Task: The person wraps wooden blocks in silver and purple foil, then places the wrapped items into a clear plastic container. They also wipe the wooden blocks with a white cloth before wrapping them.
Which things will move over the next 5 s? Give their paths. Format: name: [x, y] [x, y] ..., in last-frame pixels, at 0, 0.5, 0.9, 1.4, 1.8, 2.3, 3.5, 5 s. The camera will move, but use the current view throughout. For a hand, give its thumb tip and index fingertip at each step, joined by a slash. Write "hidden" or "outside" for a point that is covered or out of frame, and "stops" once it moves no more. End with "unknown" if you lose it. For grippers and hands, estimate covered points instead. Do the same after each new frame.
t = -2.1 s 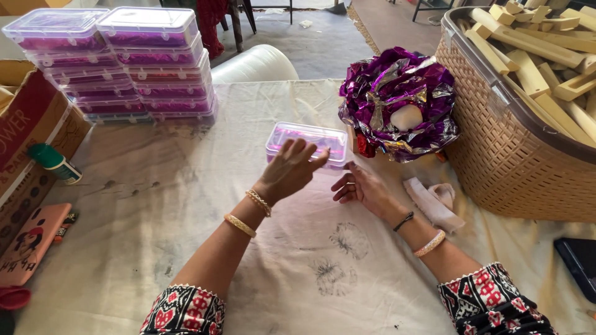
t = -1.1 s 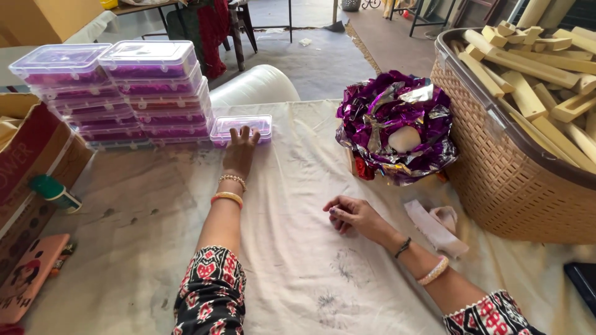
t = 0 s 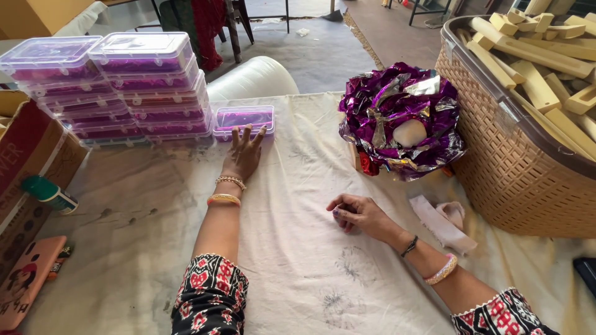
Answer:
left hand: [257, 147]/[265, 128] [261, 150]/[268, 135] [271, 165]/[262, 144] [273, 165]/[264, 143] [272, 165]/[264, 144] [270, 179]/[269, 167] [283, 189]/[272, 166] [321, 207]/[317, 193]
right hand: [336, 211]/[330, 212] [336, 212]/[330, 212] [337, 213]/[332, 213] [337, 213]/[331, 213] [334, 214]/[329, 214] [336, 212]/[332, 211] [566, 113]/[573, 85] [441, 129]/[445, 120]

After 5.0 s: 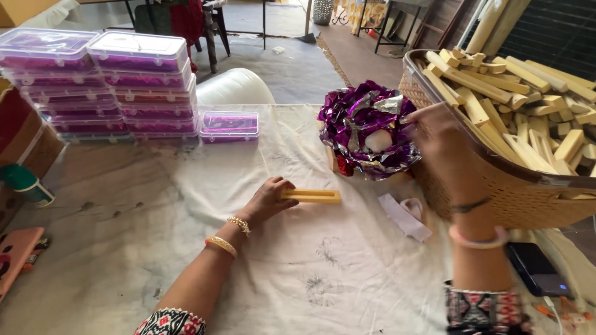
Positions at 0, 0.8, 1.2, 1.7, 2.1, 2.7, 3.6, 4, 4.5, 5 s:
slotted wooden block: [310, 195] [309, 193] [308, 191] [306, 190] [307, 189] [303, 186] [308, 184] stops
slotted wooden block: hidden hidden hidden [519, 126] [506, 124] [341, 204] stops
slotted wooden block: hidden hidden hidden hidden hidden hidden hidden [509, 81] [369, 190] [370, 192]
left hand: [297, 203]/[294, 190] [296, 202]/[293, 188] [294, 198]/[290, 184] [293, 199]/[288, 185] [293, 197]/[288, 183] stops
right hand: [403, 133]/[407, 126] [490, 138]/[510, 135] [490, 133]/[519, 121] [496, 124]/[504, 112] [489, 115]/[500, 90] [332, 216]/[322, 202] [507, 128]/[502, 122] [508, 98]/[505, 99] [377, 195]/[377, 196] [472, 127]/[481, 116]

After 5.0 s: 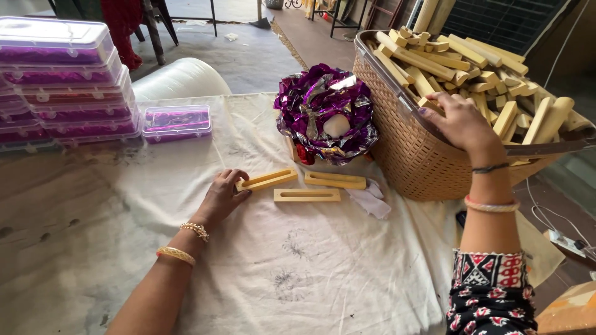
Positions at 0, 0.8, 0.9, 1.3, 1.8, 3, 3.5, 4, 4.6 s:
slotted wooden block: [268, 180] [267, 180] [267, 181] [265, 180] [265, 180] [264, 180] [264, 181] [261, 179] [249, 178]
slotted wooden block: hidden hidden hidden hidden hidden [459, 68] [308, 169] stops
white cloth: [370, 198] [370, 198] [370, 198] [370, 198] [370, 198] [370, 198] [369, 200] [369, 201] [306, 157]
left hand: [250, 193]/[247, 180] [250, 195]/[246, 182] [250, 195]/[246, 182] [249, 195]/[245, 182] [249, 196]/[245, 182] [248, 193]/[245, 180] [249, 193]/[246, 179] [249, 187]/[241, 178] [244, 180]/[236, 170]
right hand: [423, 108]/[430, 97] [447, 63]/[449, 71] [466, 77]/[468, 82] [486, 118]/[492, 108] [524, 94]/[527, 94] [446, 66]/[457, 49] [305, 173]/[300, 157] [371, 215]/[367, 186] [316, 154]/[316, 147]

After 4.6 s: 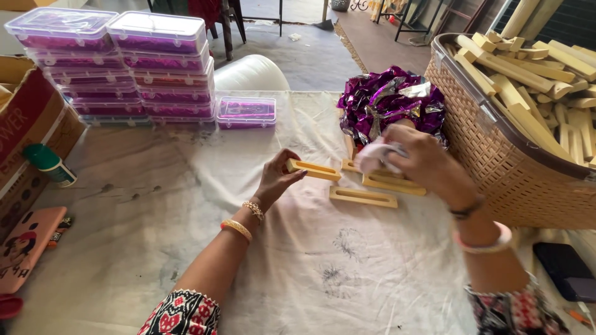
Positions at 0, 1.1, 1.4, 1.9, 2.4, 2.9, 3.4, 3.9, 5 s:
slotted wooden block: [314, 170] [324, 171] [322, 173] [332, 171] [328, 165] [303, 166] [301, 170] stops
slotted wooden block: [363, 197] [363, 197] [363, 197] [363, 197] [363, 197] [363, 197] [354, 195] [343, 187] [357, 196]
white cloth: [377, 155] [324, 169] [313, 167] [335, 160] [356, 183] [372, 159] [337, 178] [330, 176] [342, 186]
left hand: [307, 172]/[301, 162] [313, 178]/[305, 156] [313, 179]/[306, 157] [316, 179]/[315, 162] [310, 163]/[302, 147] [287, 175]/[283, 166] [333, 206]/[326, 188] [331, 196]/[320, 184] [332, 200]/[330, 181]
right hand: [384, 154]/[385, 147] [320, 172]/[323, 171] [314, 174]/[313, 169] [332, 159]/[332, 155] [341, 157]/[349, 179] [369, 139]/[374, 148] [334, 180]/[333, 175] [331, 193]/[328, 180] [338, 204]/[333, 189]

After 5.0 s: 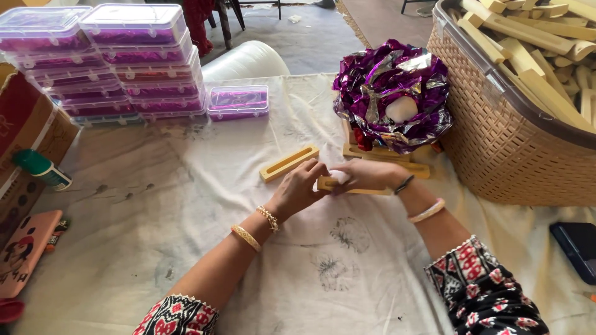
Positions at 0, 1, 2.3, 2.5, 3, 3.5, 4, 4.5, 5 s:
slotted wooden block: [354, 186] [322, 177] hidden hidden [320, 180] stops
slotted wooden block: [399, 169] [389, 165] [337, 172] [343, 176] [342, 183] [343, 193] stops
slotted wooden block: [375, 154] [375, 154] [375, 154] [375, 154] [375, 154] [372, 154] [333, 165] stops
white cloth: [338, 177] [365, 161] [367, 164] [329, 161] [373, 169] [362, 163] [341, 175] [315, 166] [332, 165]
left hand: [329, 192]/[325, 172] [316, 177]/[307, 167] [324, 182]/[318, 166] [332, 187]/[325, 169] [330, 198]/[321, 178] [332, 197]/[323, 181] [324, 169]/[321, 156] [317, 168]/[309, 153] [318, 173]/[309, 157]
right hand: [335, 196]/[329, 180] [378, 160]/[373, 160] [376, 157]/[367, 162] [331, 164]/[328, 165] [362, 164]/[359, 174] [368, 161]/[367, 156] [330, 171]/[333, 159] [317, 167]/[313, 154] [328, 167]/[326, 161]

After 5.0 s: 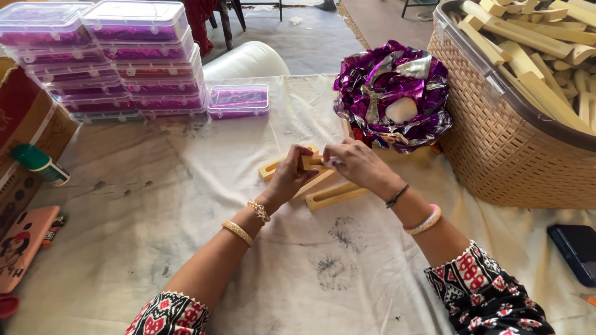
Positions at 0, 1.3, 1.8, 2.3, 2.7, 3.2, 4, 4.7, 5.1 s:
slotted wooden block: [312, 181] [312, 181] [312, 181] [312, 181] [317, 174] [343, 174] [346, 173] [346, 153] [346, 152]
slotted wooden block: [338, 195] [338, 195] [338, 195] [338, 195] [338, 195] [338, 195] [347, 181] [343, 159] [343, 157]
slotted wooden block: [328, 161] [334, 160] [303, 142] [295, 155] [294, 156] [291, 156] [294, 157] [291, 157] [283, 153]
white cloth: [332, 162] hidden [404, 176] [407, 179] [415, 174] stops
left hand: [317, 170]/[308, 154] [321, 166]/[317, 151] [282, 148]/[279, 142] [284, 174]/[276, 161] [286, 175]/[281, 158] [320, 194]/[320, 173] [298, 174]/[285, 157] [285, 172]/[272, 165] [277, 170]/[265, 163]
right hand: [328, 164]/[326, 158] [334, 147]/[336, 158] [373, 164]/[384, 161] [362, 175]/[370, 168] [331, 173]/[326, 159] [356, 166]/[351, 167] [360, 190]/[356, 171] [347, 166]/[362, 154] [345, 167]/[361, 154]

